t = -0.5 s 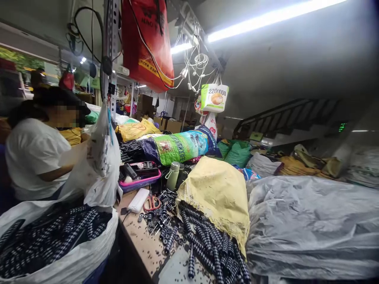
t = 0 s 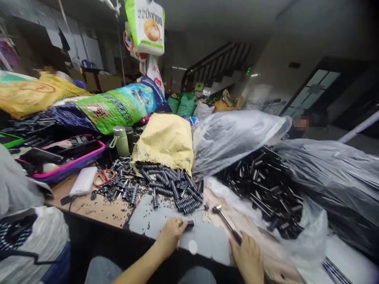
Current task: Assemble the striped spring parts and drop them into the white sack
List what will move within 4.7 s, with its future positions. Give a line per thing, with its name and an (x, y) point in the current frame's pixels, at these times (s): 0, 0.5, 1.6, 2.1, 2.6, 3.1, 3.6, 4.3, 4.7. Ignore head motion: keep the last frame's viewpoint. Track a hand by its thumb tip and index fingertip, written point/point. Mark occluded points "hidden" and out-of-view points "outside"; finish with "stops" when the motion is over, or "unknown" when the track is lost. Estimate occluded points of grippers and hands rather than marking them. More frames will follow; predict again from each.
small hammer with black handle: (232, 228) (224, 233) (209, 246) (195, 248) (232, 228) (232, 236) (236, 240) (244, 250) (244, 250)
striped spring part: (184, 226) (190, 238) (186, 231) (180, 233) hidden hidden hidden hidden hidden
black plastic sleeve: (189, 225) (194, 236) (188, 229) (180, 231) hidden hidden hidden hidden hidden
striped spring part: hidden hidden hidden hidden hidden hidden (163, 183) (184, 220) (182, 237)
black plastic sleeve: hidden hidden hidden hidden hidden hidden (205, 194) (193, 223) (195, 230)
left hand: (184, 235)/(192, 228) (189, 238)/(194, 230) (198, 250)/(196, 228) (197, 245)/(199, 233) outside (155, 183)/(160, 183) (165, 184)/(165, 181) (197, 223)/(189, 225) (191, 220)/(192, 221)
right hand: (236, 242)/(239, 236) (212, 223)/(214, 220) (214, 262)/(214, 276) (202, 262)/(200, 274) (237, 239)/(240, 248) (238, 245)/(240, 244) (205, 194)/(205, 195) (190, 248)/(192, 203) (192, 257)/(196, 210)

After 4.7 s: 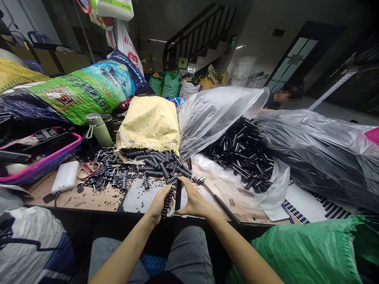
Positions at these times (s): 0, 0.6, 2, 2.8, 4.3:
small hammer with black handle: (219, 200) (219, 200) (203, 199) (182, 205) (218, 191)
striped spring part: (167, 203) (171, 205) (177, 201) (170, 198) hidden
black plastic sleeve: (178, 195) (175, 203) (181, 200) (171, 197) hidden
left hand: (173, 187)/(175, 189) (174, 187)/(177, 190) (173, 204)/(182, 198) (187, 210)/(184, 193) (140, 160)/(142, 159)
right hand: (177, 215)/(178, 178) (171, 232)/(176, 185) (207, 209)/(205, 216) (188, 214)/(186, 222) (221, 193)/(223, 192)

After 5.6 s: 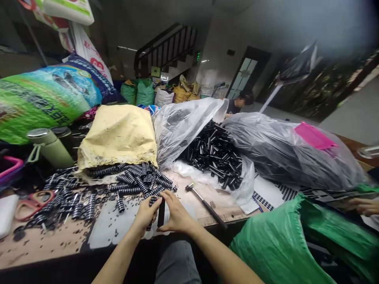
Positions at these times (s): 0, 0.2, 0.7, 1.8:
small hammer with black handle: (206, 205) (206, 205) (206, 205) (180, 214)
striped spring part: (151, 211) (150, 213) (152, 221) (155, 218)
black plastic sleeve: (161, 211) (160, 213) (156, 218) (157, 215)
left hand: (161, 198)/(158, 202) (154, 195)/(159, 192) (157, 196)/(160, 205) (165, 225)/(165, 209)
right hand: (159, 235)/(160, 193) (156, 244)/(162, 194) (152, 247)/(158, 197) (184, 228)/(183, 235)

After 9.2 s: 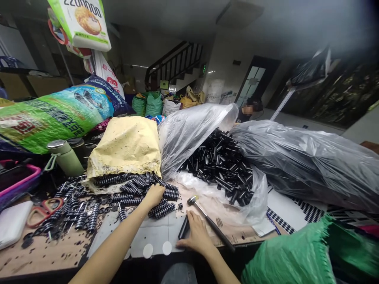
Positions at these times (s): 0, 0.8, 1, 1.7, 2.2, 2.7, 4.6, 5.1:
small hammer with black handle: (211, 222) (211, 222) (211, 222) (211, 222) (203, 217) (174, 235) hidden hidden
striped spring part: hidden (153, 223) (146, 231) (144, 239) (151, 232) (150, 230) hidden hidden
black plastic sleeve: (184, 227) (181, 223) (163, 230) (149, 235) (156, 229) (156, 228) hidden hidden
left hand: (161, 196)/(164, 195) (155, 210)/(158, 209) (151, 209)/(156, 206) (151, 215)/(156, 217) (147, 235)/(156, 224) (151, 236)/(155, 222) unknown
right hand: (179, 248)/(187, 212) (171, 244)/(184, 205) (155, 263)/(168, 207) (141, 264)/(154, 213) (196, 218)/(201, 215) (174, 244)/(176, 253) unknown

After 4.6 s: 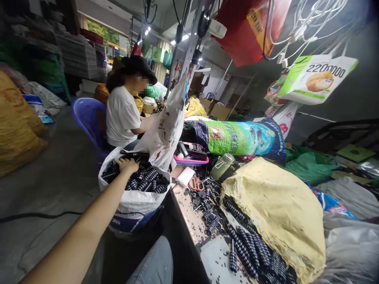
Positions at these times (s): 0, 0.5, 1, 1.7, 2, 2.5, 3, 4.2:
striped spring part: hidden hidden hidden hidden (279, 282) outside outside outside
left hand: (140, 160)/(132, 159) (152, 170)/(143, 163) unknown

